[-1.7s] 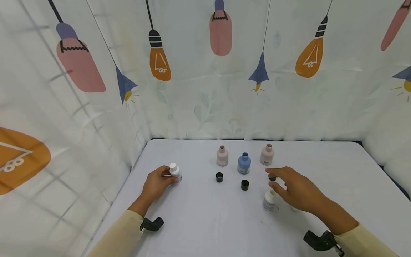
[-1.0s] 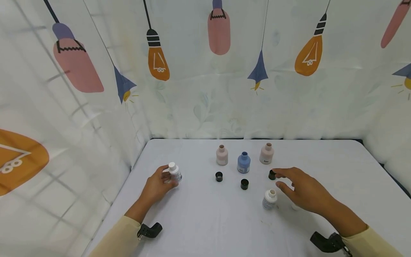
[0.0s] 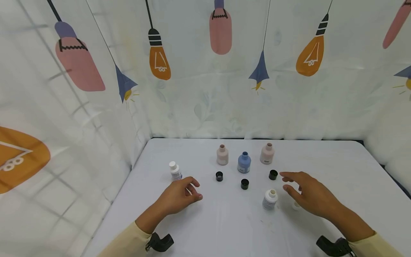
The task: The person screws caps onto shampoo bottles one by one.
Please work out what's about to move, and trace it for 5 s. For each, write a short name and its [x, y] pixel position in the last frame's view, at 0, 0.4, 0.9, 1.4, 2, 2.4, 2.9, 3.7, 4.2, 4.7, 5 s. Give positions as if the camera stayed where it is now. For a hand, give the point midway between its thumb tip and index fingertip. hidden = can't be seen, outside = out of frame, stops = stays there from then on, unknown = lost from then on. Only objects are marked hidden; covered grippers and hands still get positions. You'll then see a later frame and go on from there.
left hand: [194, 194] [213, 197] [228, 201] [236, 205] [243, 206] [248, 205] [253, 204] [260, 204] [264, 204] [267, 202] [268, 201]
right hand: [277, 183] [279, 185] [282, 189] [284, 193] [286, 199] [287, 203] [290, 209] [292, 211] [293, 211] [293, 211] [293, 208]

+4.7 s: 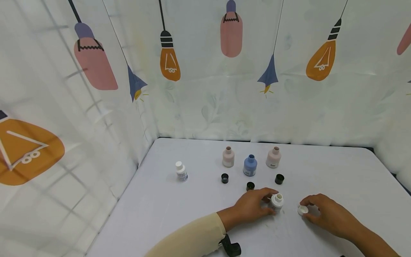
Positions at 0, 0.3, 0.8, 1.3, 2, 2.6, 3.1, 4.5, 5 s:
white bottle cap: [302, 210] [303, 208] [304, 202] [300, 199] [295, 197] [290, 195] [288, 195] [279, 196] [279, 195]
right hand: [299, 216] [300, 213] [298, 207] [297, 204] [291, 202] [284, 200] [283, 200] [273, 200] [274, 201]

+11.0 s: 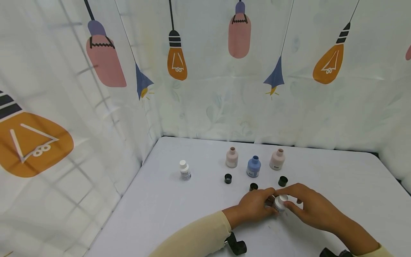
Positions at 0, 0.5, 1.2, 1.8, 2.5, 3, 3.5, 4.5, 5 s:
small white bottle: [280, 204] [280, 205] [280, 204] [280, 204] [280, 205] [280, 204] [280, 204] [279, 203] [271, 200]
white bottle cap: [283, 198] [283, 198] [283, 198] [283, 198] [283, 198] [283, 199] [283, 199] [281, 198] [273, 192]
left hand: [274, 208] [274, 208] [274, 208] [274, 208] [274, 208] [274, 208] [274, 208] [274, 209] [267, 203]

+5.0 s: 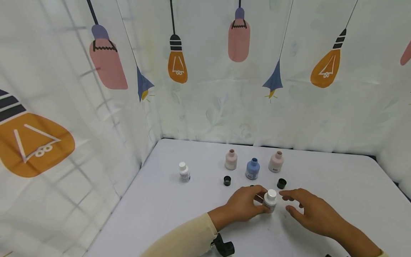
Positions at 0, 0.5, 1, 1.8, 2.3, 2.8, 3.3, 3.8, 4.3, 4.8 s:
small white bottle: [270, 201] [255, 195] [240, 191] [224, 186] [216, 184] [210, 183] [204, 182] [197, 182] [191, 182] [187, 183]
white bottle cap: [272, 193] [256, 187] [240, 184] [222, 179] [214, 176] [208, 175] [201, 175] [195, 175] [189, 175] [184, 176]
left hand: [265, 205] [251, 198] [235, 196] [218, 190] [210, 187] [204, 186] [198, 186] [192, 186] [185, 186] [180, 186]

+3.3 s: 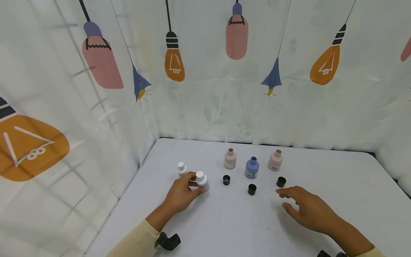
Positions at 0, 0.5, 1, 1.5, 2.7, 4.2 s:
small white bottle: [202, 182] [196, 182] [190, 182] [185, 183] [183, 185] [183, 185]
white bottle cap: [200, 175] [193, 175] [187, 175] [183, 176] stops
left hand: [197, 186] [190, 186] [183, 186] [179, 186] [176, 188] [212, 177]

